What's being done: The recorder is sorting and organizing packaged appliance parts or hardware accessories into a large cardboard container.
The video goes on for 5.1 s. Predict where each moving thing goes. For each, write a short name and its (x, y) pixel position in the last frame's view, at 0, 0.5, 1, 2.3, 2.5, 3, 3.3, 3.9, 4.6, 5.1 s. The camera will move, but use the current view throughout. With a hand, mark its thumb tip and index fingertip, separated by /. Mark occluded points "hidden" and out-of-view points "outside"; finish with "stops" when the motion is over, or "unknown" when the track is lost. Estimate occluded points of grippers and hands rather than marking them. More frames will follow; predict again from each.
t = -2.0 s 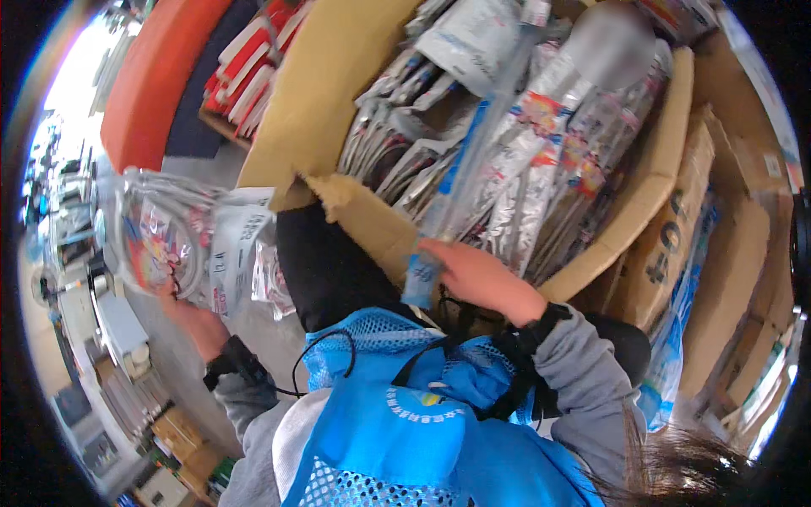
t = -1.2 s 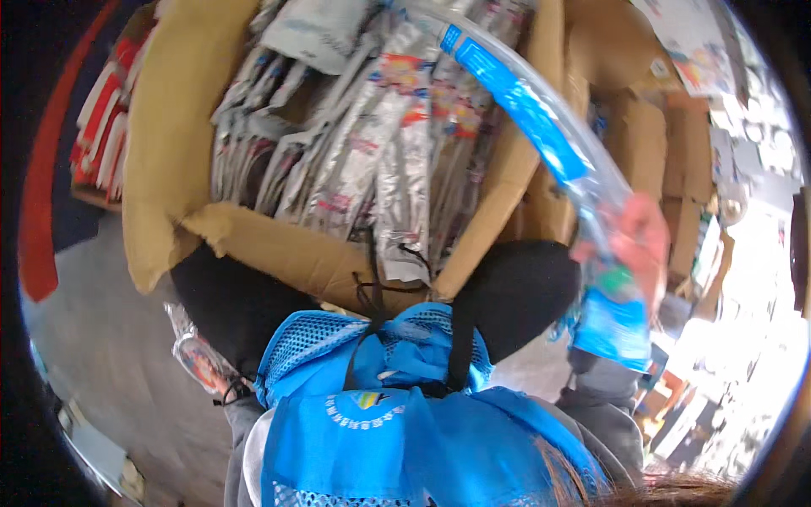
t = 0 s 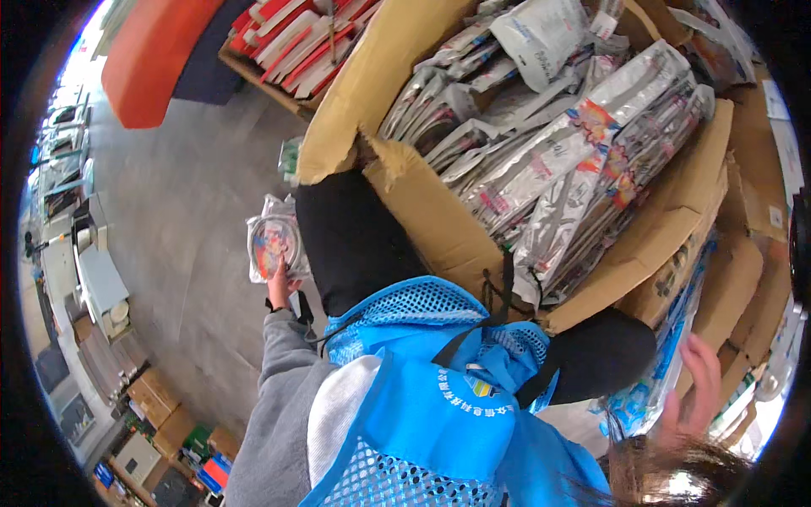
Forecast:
white-backed coiled hose packs: (541, 38) (541, 38) (541, 38) (517, 49) (516, 49) (538, 61) (451, 30) (239, 314) (306, 310) (306, 310)
bunch of bagged coiled hoses: (422, 112) (422, 112) (422, 112) (422, 112) (422, 112) (422, 112) (422, 112) (422, 112) (422, 112) (445, 109)
left hand: (300, 276)/(286, 258) (248, 255)/(246, 257) (508, 34)/(473, 11) (510, 96)/(503, 74) (505, 87)/(497, 72) (508, 65)/(493, 48) (226, 77)/(179, 43) (257, 325)/(235, 311) (242, 266)/(239, 264) (448, 111)/(429, 93)
right hand: (673, 391)/(691, 352) (535, 245)/(532, 223) (523, 245)/(526, 231) (531, 248)/(530, 230) (526, 250)/(525, 229) (535, 236)/(530, 226) (551, 235)/(547, 218) (564, 219)/(559, 201) (552, 225)/(550, 207) (559, 216)/(560, 200)

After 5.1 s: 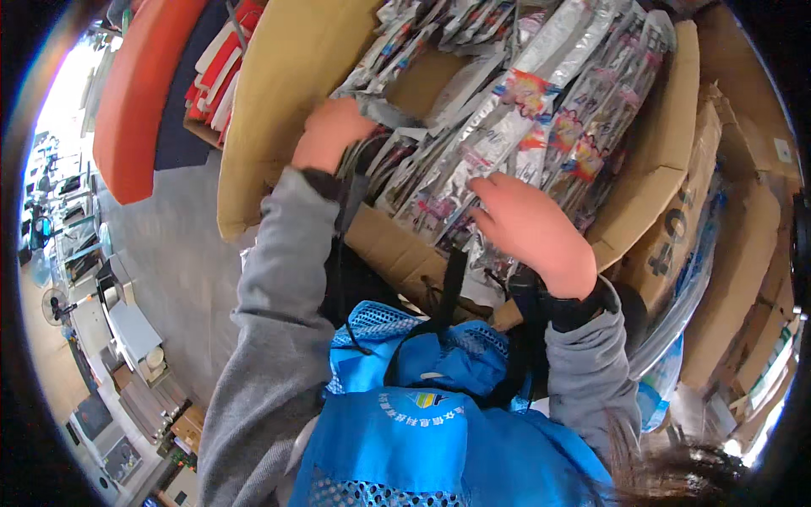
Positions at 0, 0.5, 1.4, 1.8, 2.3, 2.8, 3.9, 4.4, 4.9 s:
bunch of bagged coiled hoses: (374, 127) (376, 127) (342, 89) (131, 266) (276, 368) (319, 329) hidden hidden hidden
left hand: (369, 131)/(352, 118) (371, 146)/(348, 126) (301, 112)/(271, 74) (106, 307)/(99, 287) (266, 395)/(268, 387) (307, 353)/(312, 349) (450, 121)/(462, 97) (457, 123)/(442, 103) (464, 121)/(449, 90)
right hand: (483, 213)/(484, 194) (491, 218)/(498, 204) (507, 191)/(501, 168) (528, 174)/(519, 151) (534, 173)/(529, 163) (536, 186)/(531, 176) (505, 194)/(506, 172) (506, 201)/(509, 180) (502, 196)/(502, 177)

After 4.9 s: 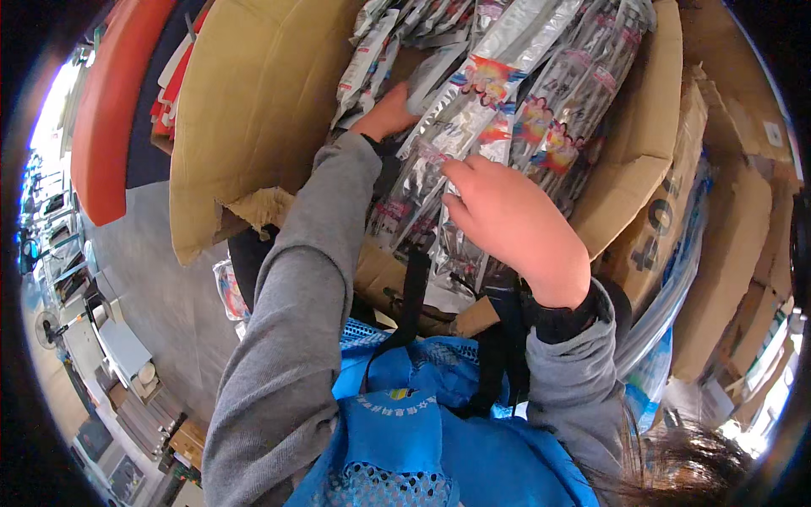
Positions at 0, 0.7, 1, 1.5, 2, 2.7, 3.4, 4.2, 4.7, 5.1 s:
bunch of bagged coiled hoses: (431, 74) (416, 74) (412, 67) (423, 64) (418, 65) (409, 57) (330, 67) (180, 388) (285, 403) (337, 390)
left hand: (427, 116)/(411, 84) (402, 99)/(413, 71) (425, 105)/(402, 85) (422, 92)/(413, 84) (416, 104)/(408, 82) (401, 95)/(395, 70) (268, 58)/(273, 54) (182, 425)/(187, 414) (276, 419)/(285, 424) (326, 411)/(332, 406)
right hand: (457, 199)/(458, 177) (458, 197)/(459, 174) (451, 198)/(457, 180) (454, 200)/(460, 185) (452, 198)/(460, 183) (456, 195)/(460, 183) (467, 177)/(467, 152) (469, 174)/(467, 170) (488, 154)/(488, 155) (527, 137)/(524, 134)

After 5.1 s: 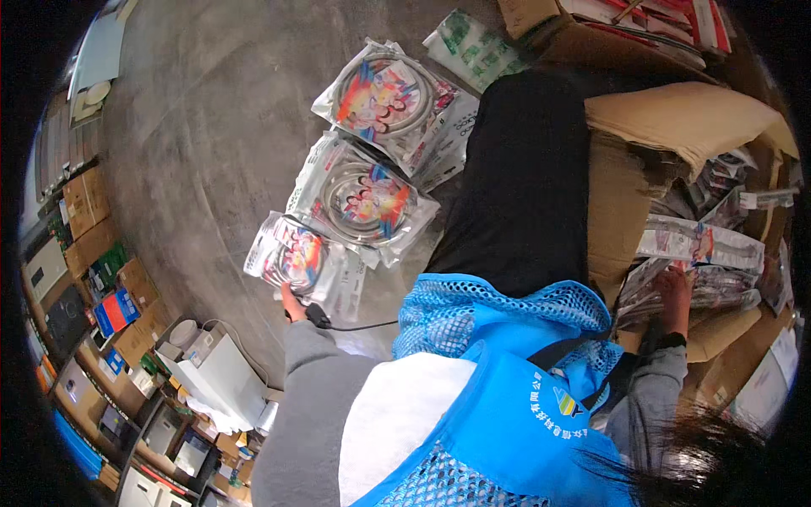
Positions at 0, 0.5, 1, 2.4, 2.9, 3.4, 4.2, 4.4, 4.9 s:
bunch of bagged coiled hoses: (302, 261) (314, 257) (370, 287) stops
bunch of bagged coiled hoses: hidden hidden (644, 156) (611, 149) (612, 144) (579, 111) (640, 146) (709, 181) (299, 27)
long silver hose package: (699, 243) (699, 243) (699, 243) (699, 243) (687, 229) (680, 184) stops
left hand: (283, 280)/(292, 277) (297, 259)/(302, 261) (347, 126)/(349, 93) (615, 155)/(612, 140) (605, 195)/(602, 180) (568, 114)/(565, 101) (637, 165)/(650, 140) (721, 204)/(737, 181) (153, 109)/(190, 52)
right hand: (671, 271)/(667, 264) (679, 288)/(675, 284) (676, 273)/(674, 262) (635, 281)/(635, 272) (639, 254)/(642, 242) (633, 268)/(633, 258) (627, 274)/(628, 263) (630, 272)/(630, 261) (631, 265)/(633, 251)

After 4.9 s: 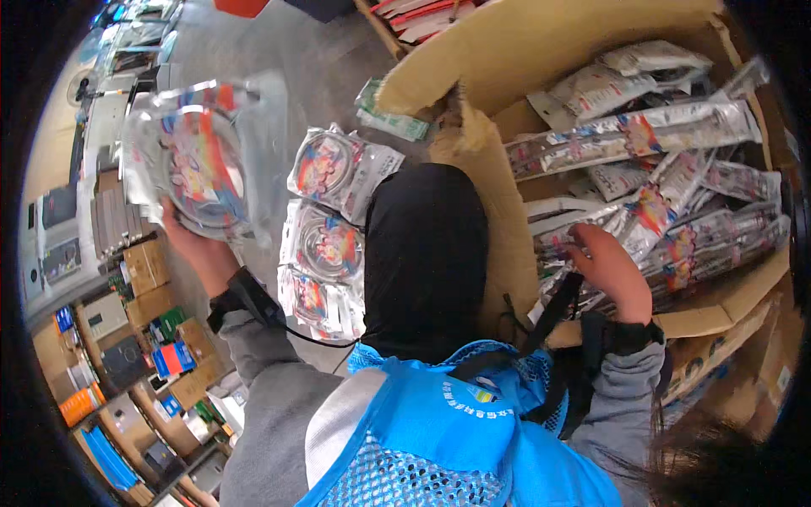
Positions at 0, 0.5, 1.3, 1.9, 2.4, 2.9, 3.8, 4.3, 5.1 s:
bunch of bagged coiled hoses: (205, 158) (330, 170) hidden hidden hidden (359, 178) hidden hidden hidden
bunch of bagged coiled hoses: (589, 93) (589, 93) (589, 93) (606, 54) (546, 62) (283, 166) hidden hidden hidden
bunch of white and clear hose packs: (656, 61) (656, 61) (656, 61) (656, 61) (656, 61) (656, 61) (656, 61) (681, 67) (668, 59)
left hand: (163, 198)/(176, 174) (298, 184)/(294, 177) (648, 80)/(635, 54) (581, 90)/(573, 71) (481, 48)/(470, 21) (247, 189)/(261, 173) (646, 74)/(652, 39) (664, 93)/(680, 62) (647, 68)/(661, 50)
right hand: (573, 250)/(578, 234) (579, 245)/(579, 226) (551, 263)/(549, 250) (554, 266)/(554, 253) (575, 262)/(575, 254) (564, 248)/(566, 234) (739, 278)/(758, 265) (718, 263)/(748, 266) (730, 297)/(748, 282)

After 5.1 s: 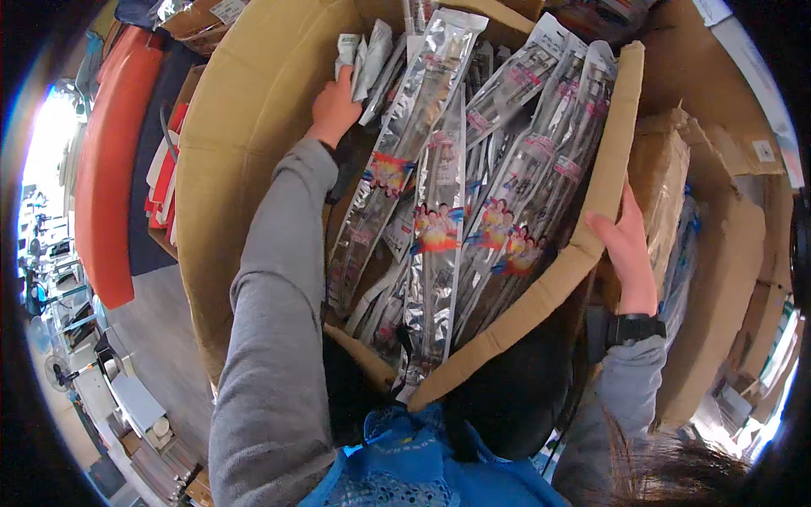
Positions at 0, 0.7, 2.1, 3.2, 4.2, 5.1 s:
bunch of white and clear hose packs: (365, 66) (257, 256) (237, 292) hidden hidden hidden
long silver hose package: (393, 162) (393, 162) (393, 162) (424, 111) (465, 117) (507, 144)
left hand: (355, 101)/(350, 70) (192, 291)/(168, 251) (220, 312)/(213, 312) (427, 126)/(412, 106) (485, 78)/(475, 68) (500, 178)/(460, 138)
right hand: (593, 216)/(613, 165) (603, 199)/(613, 163) (603, 183)/(616, 147) (596, 213)/(613, 162) (590, 207)/(613, 158) (591, 208)/(604, 160)

